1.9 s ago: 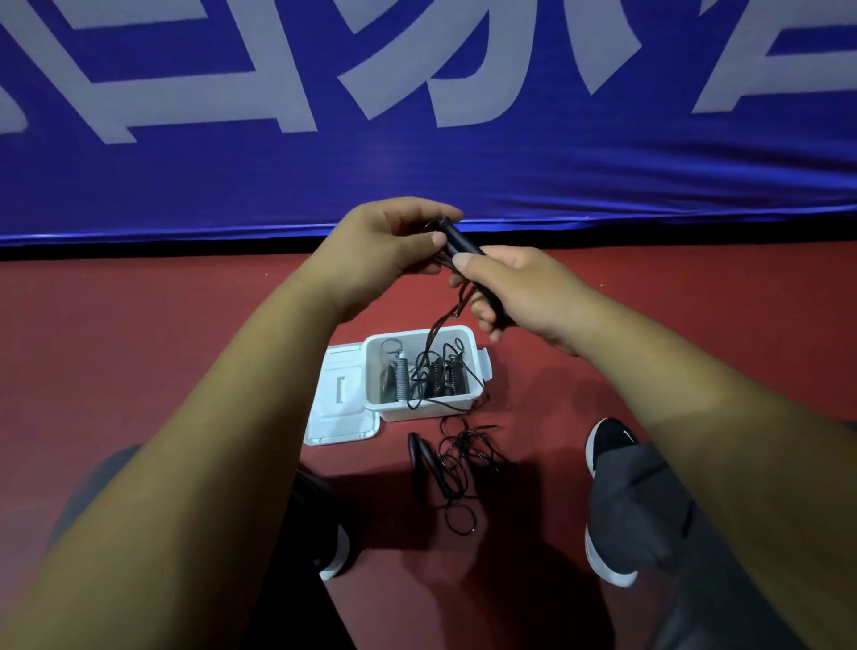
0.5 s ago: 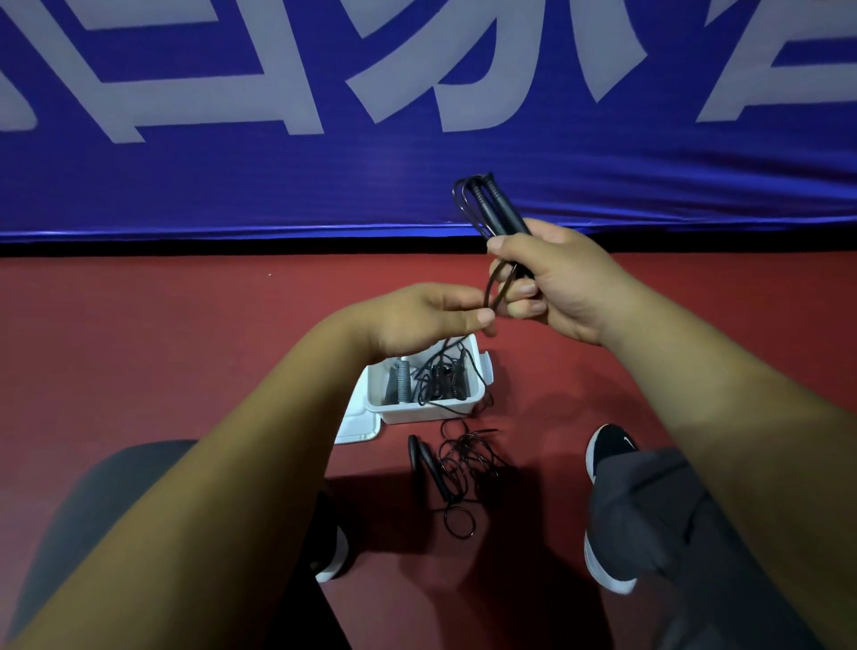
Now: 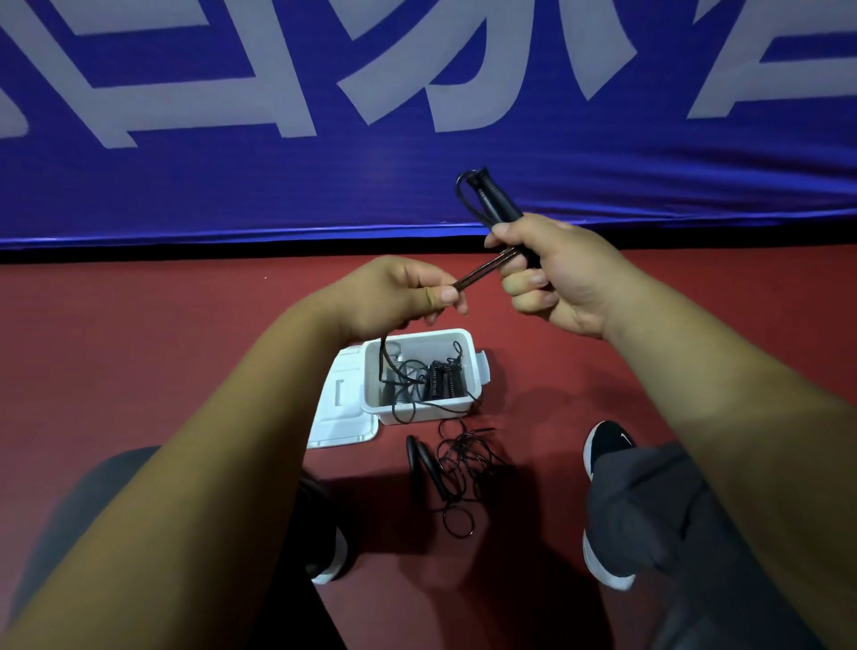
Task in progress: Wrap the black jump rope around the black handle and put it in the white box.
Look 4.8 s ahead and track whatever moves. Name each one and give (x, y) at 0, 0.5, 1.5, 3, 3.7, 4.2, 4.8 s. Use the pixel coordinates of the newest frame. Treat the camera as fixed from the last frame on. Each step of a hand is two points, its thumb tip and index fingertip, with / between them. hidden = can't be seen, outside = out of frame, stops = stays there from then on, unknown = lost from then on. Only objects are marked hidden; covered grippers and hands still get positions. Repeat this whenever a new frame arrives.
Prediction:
black jump rope with black handles: (506, 222) (468, 273) (466, 325) (602, 29) (591, 49) (564, 259) (655, 264)
left hand: (454, 291)/(462, 307) (444, 311)/(458, 312) (446, 306)/(477, 305) (464, 47)/outside (447, 29)/(457, 45) (489, 263)/(497, 266) (623, 206)/(632, 210)
right hand: (497, 233)/(496, 243) (462, 278)/(450, 298) (454, 341)/(462, 349) (592, 77)/(584, 94) (569, 66)/(537, 83) (554, 276)/(554, 281) (629, 278)/(630, 267)

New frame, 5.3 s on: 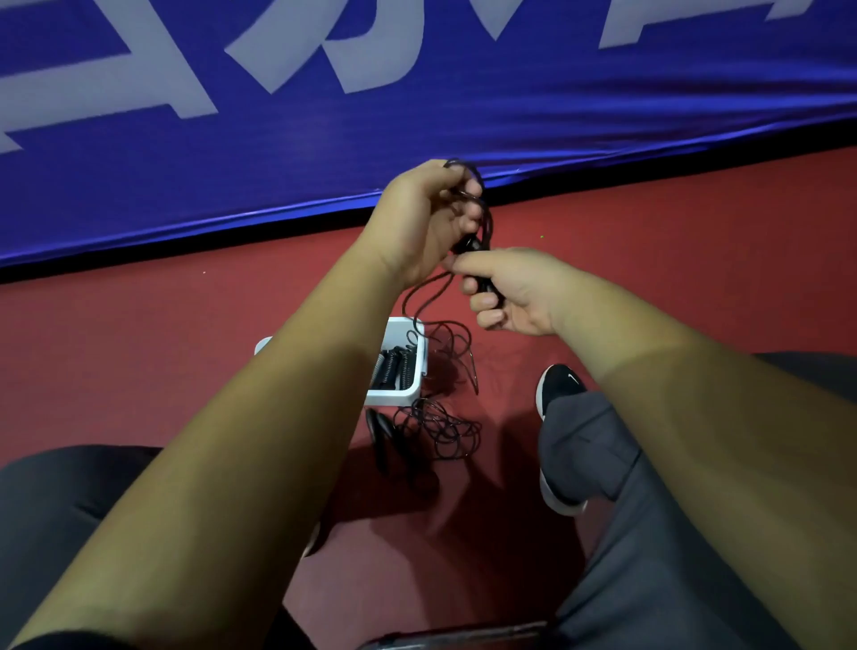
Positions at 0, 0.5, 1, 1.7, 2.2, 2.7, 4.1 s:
black jump rope with black handles: (478, 255) (495, 285) (491, 318) (498, 323) (500, 324) (498, 325) (474, 235)
left hand: (460, 182)/(464, 183) (417, 356)/(422, 358) (424, 387)/(432, 372) (424, 380)/(423, 375) (419, 392)/(436, 373) (418, 393)/(425, 360) (459, 333)/(465, 334)
right hand: (446, 272)/(450, 271) (505, 305)/(506, 303) (494, 336)/(496, 333) (489, 341)/(494, 344) (490, 343)/(497, 343) (489, 345)/(495, 344) (454, 260)/(469, 260)

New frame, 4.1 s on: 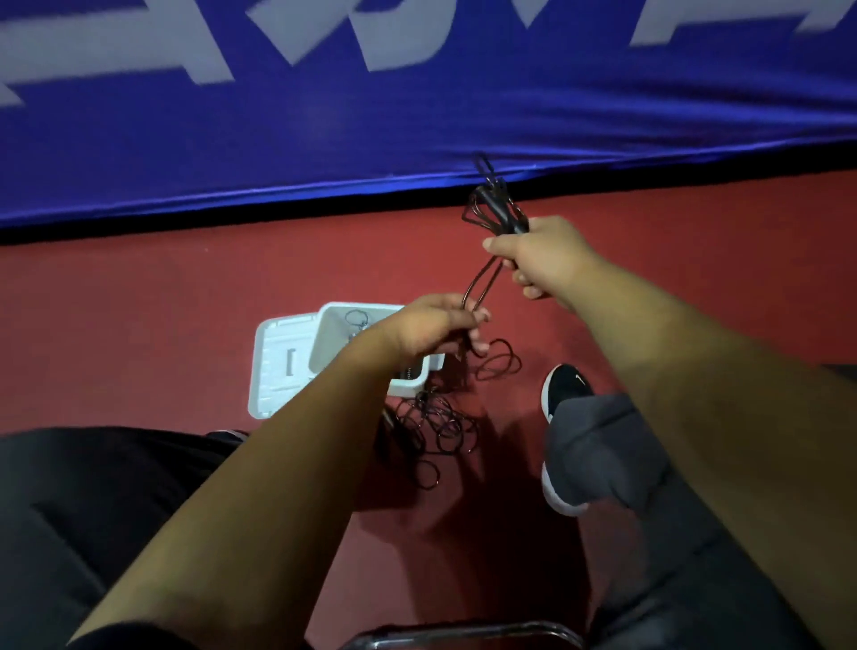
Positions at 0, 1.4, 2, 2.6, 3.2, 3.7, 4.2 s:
black jump rope with black handles: (506, 221) (386, 292) (397, 228) (406, 229) (407, 213) (384, 236) (385, 247)
left hand: (481, 322)/(487, 323) (336, 250)/(350, 241) (350, 229)/(367, 267) (359, 250)/(353, 261) (357, 217)/(375, 242) (333, 208)/(345, 178) (339, 209)/(348, 208)
right hand: (484, 245)/(499, 246) (381, 321)/(412, 316) (389, 243)/(412, 254) (396, 252)/(404, 257) (397, 184)/(388, 230) (369, 222)/(374, 243) (372, 250)/(374, 265)

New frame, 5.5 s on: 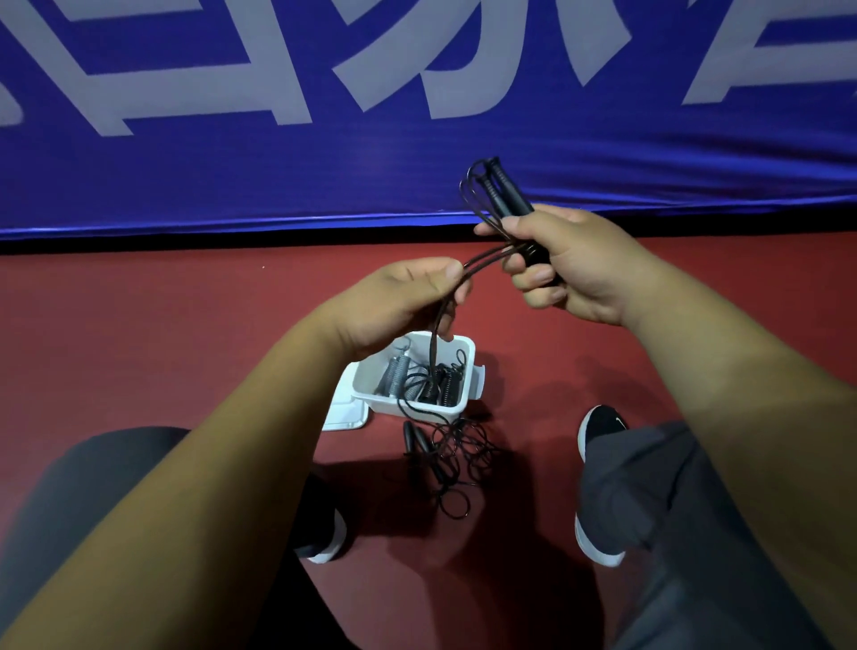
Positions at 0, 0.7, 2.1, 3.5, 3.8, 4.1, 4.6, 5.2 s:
black jump rope with black handles: (516, 225) (501, 239) (471, 272) (465, 284) (467, 271) (493, 243) (488, 250) (462, 344)
left hand: (462, 271)/(462, 305) (424, 312)/(438, 328) (425, 306)/(431, 315) (439, 249)/(444, 251) (442, 228)/(448, 243) (473, 296)/(489, 324) (458, 315)/(467, 332) (460, 289)/(470, 281)
right hand: (504, 225)/(479, 234) (484, 231)/(464, 248) (454, 278)/(462, 289) (453, 295)/(457, 302) (458, 289)/(463, 290) (484, 250)/(482, 266) (478, 261)/(483, 272) (466, 373)/(477, 363)

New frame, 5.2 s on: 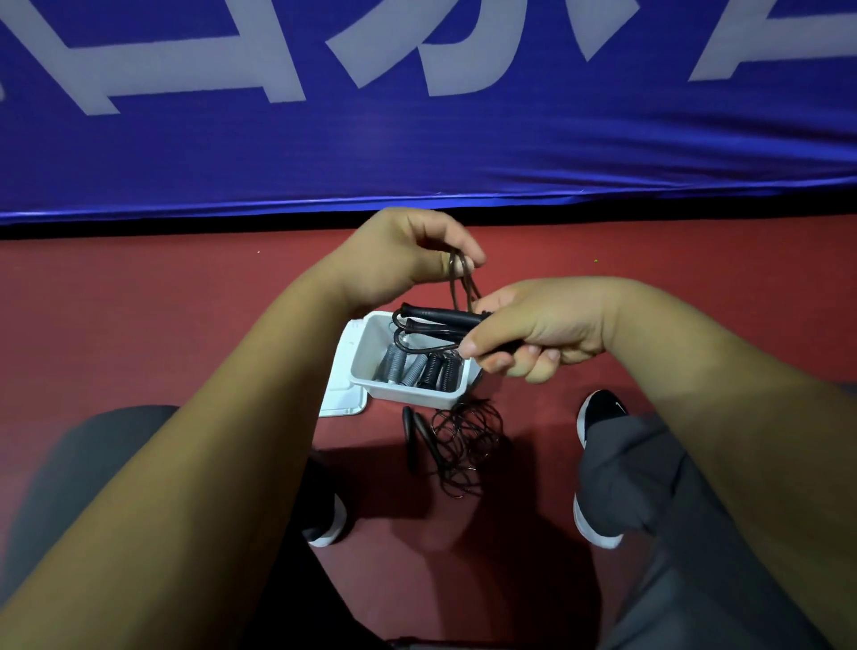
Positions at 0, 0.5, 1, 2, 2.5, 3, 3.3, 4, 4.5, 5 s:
black jump rope with black handles: (463, 327) (493, 282) (486, 243) (503, 231) (473, 319) (483, 311) (497, 273) (501, 238) (506, 232) (495, 235)
left hand: (461, 270)/(472, 262) (456, 291)/(481, 277) (447, 257)/(443, 283) (458, 305)/(452, 308) (452, 280)/(460, 266) (459, 269)/(470, 263) (448, 291)/(456, 295) (458, 215)/(456, 243) (468, 287)/(455, 288) (450, 286)/(447, 307)
right hand: (467, 357)/(478, 346) (492, 305)/(486, 303) (470, 242)/(478, 268) (498, 221)/(500, 230) (468, 324)/(474, 343) (479, 318)/(481, 317) (493, 281)/(491, 281) (500, 199)/(486, 241) (493, 201)/(496, 230) (483, 214)/(488, 234)

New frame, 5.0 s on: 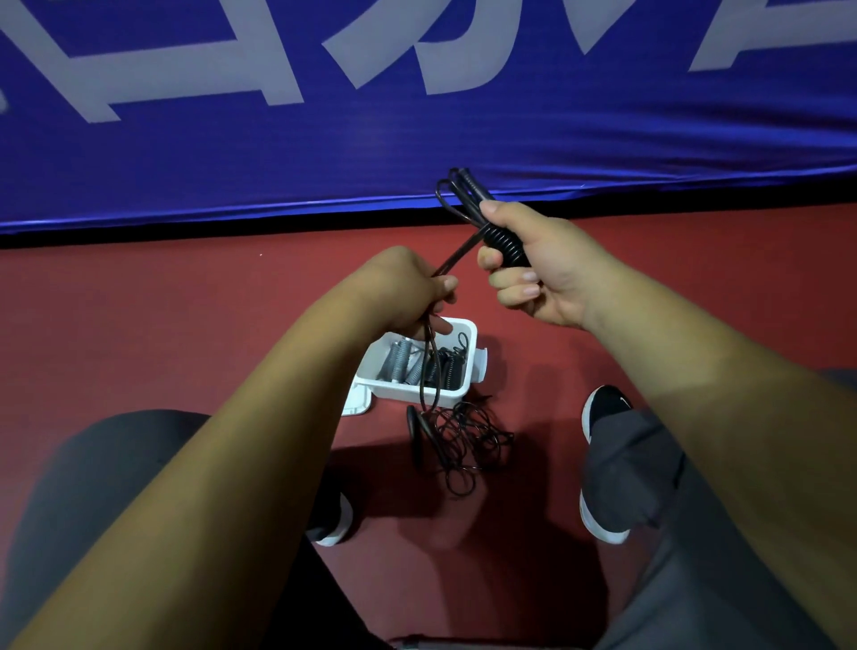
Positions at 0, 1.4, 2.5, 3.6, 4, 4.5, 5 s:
black jump rope with black handles: (493, 232) (478, 304) (512, 251) (519, 225) (519, 232) (498, 232) (476, 333)
left hand: (450, 284)/(447, 305) (439, 324)/(429, 305) (449, 273)/(449, 294) (434, 242)/(444, 271) (419, 218)/(437, 252) (429, 274)/(430, 287) (430, 270)/(440, 270)
right hand: (480, 211)/(486, 231) (463, 310)/(475, 325) (502, 227)/(501, 254) (510, 187)/(507, 220) (516, 190)/(504, 225) (481, 205)/(492, 228) (452, 339)/(435, 348)

